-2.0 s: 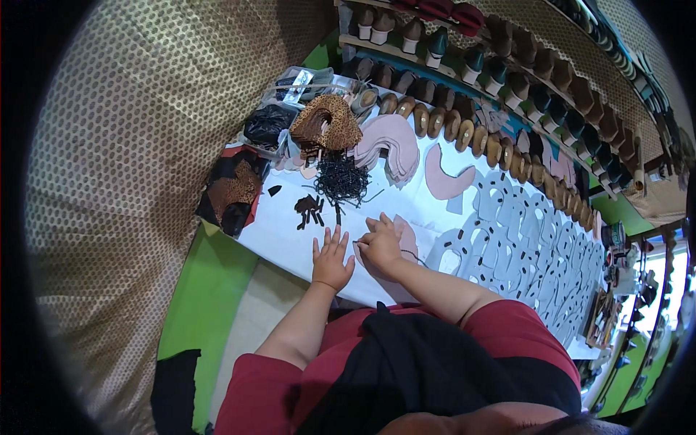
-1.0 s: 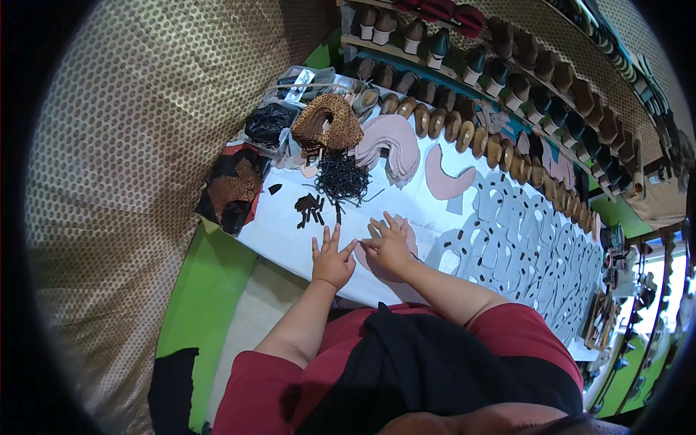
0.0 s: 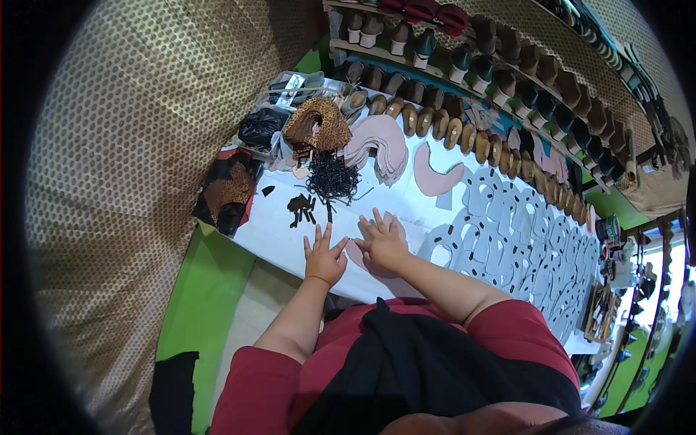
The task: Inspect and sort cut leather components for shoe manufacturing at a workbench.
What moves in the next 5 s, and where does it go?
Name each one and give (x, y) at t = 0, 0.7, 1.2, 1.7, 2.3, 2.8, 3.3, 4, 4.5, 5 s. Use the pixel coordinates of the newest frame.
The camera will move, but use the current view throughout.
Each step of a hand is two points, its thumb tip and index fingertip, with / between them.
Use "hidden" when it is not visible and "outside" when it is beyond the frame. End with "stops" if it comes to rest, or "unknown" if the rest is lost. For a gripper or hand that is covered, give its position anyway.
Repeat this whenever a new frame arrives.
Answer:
thin black tape strip: (352, 240) (378, 243) (382, 243) (380, 253) (375, 256) (381, 260) stops
left hand: (340, 255)/(347, 241) (341, 256)/(340, 232) (350, 265)/(355, 244) (348, 262)/(353, 240) (348, 263)/(354, 241) (350, 263)/(357, 242) (350, 265)/(361, 248) (350, 264)/(360, 247) (351, 264)/(360, 241) (352, 265)/(364, 249)
right hand: (363, 251)/(355, 241) (411, 252)/(410, 247) (407, 258)/(409, 256) (405, 265)/(402, 257) (397, 280)/(387, 270) (403, 276)/(404, 275) (402, 283)/(403, 280) (403, 278)/(400, 265) (403, 279)/(402, 273) (403, 279)/(402, 274)

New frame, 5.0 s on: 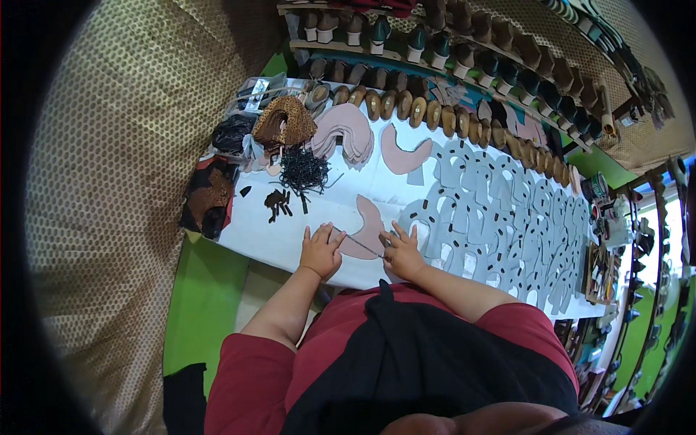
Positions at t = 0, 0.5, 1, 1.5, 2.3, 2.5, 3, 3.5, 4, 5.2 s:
thin black tape strip: (364, 246) (362, 245) (359, 241) (334, 225) (334, 227) (334, 227) (334, 227) hidden hidden hidden
left hand: (335, 251)/(345, 234) (334, 250)/(340, 228) (323, 248)/(318, 220) (323, 250)/(327, 225) (323, 248)/(317, 215) (321, 250)/(315, 218) (288, 237)/(278, 208) (269, 232)/(258, 203) stops
right hand: (387, 260)/(386, 254) (386, 260)/(385, 255) (387, 260)/(388, 255) (340, 251)/(343, 225) (332, 205)/(339, 185) (325, 207)/(333, 184) (330, 202)/(344, 180) unknown

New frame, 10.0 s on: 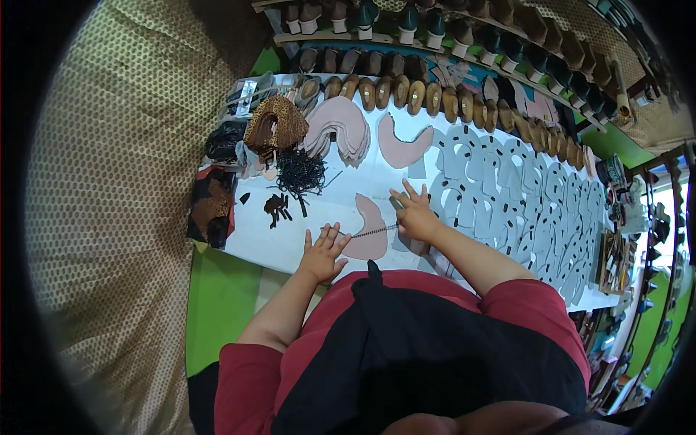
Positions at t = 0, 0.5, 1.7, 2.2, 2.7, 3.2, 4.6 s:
thin black tape strip: (373, 232) (364, 233) (356, 237) stops
right hand: (404, 229)/(403, 224) (379, 238)/(377, 233) (362, 241)/(362, 235) stops

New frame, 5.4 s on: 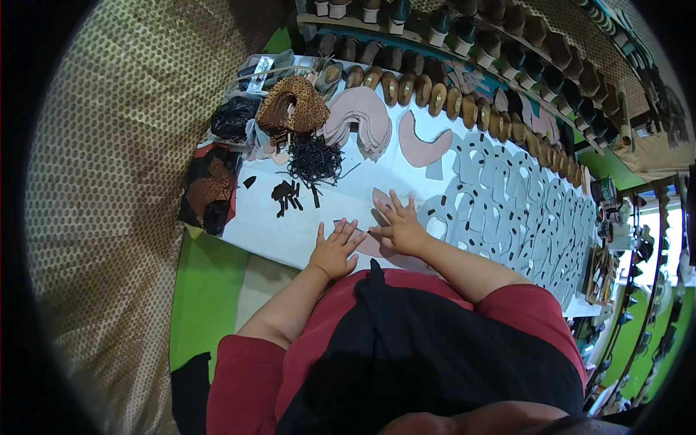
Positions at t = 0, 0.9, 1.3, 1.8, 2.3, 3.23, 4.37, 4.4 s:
thin black tape strip: (367, 232) (398, 226) stops
left hand: (355, 257)/(365, 234) (349, 255)/(345, 222) (289, 233)/(268, 206) (285, 233)/(271, 203) unknown
right hand: (385, 239)/(373, 231) (342, 203)/(346, 177) (331, 217)/(337, 183) (345, 195)/(359, 169) (338, 204)/(349, 174) (333, 196)/(339, 169) (343, 206)/(350, 176) (342, 208)/(347, 178)

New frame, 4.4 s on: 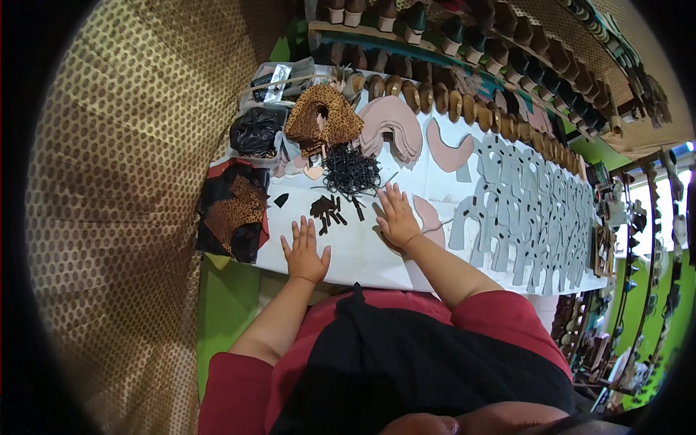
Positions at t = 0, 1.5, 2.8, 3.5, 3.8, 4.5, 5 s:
thin black tape strip: (428, 229) (416, 231) (415, 226) (413, 233) (416, 230) (411, 237) (433, 210)
left hand: (326, 249)/(308, 220) (409, 256)/(399, 226) (413, 260)/(410, 234) (416, 261)/(412, 233) (415, 259)/(412, 234) (407, 258)/(401, 226) (401, 258)/(388, 230)
right hand: (378, 219)/(382, 188) (440, 226)/(437, 225) (426, 210)/(421, 206) (417, 232)/(415, 229) (414, 224)/(412, 214) (392, 209)/(394, 185) (386, 219)/(384, 191)

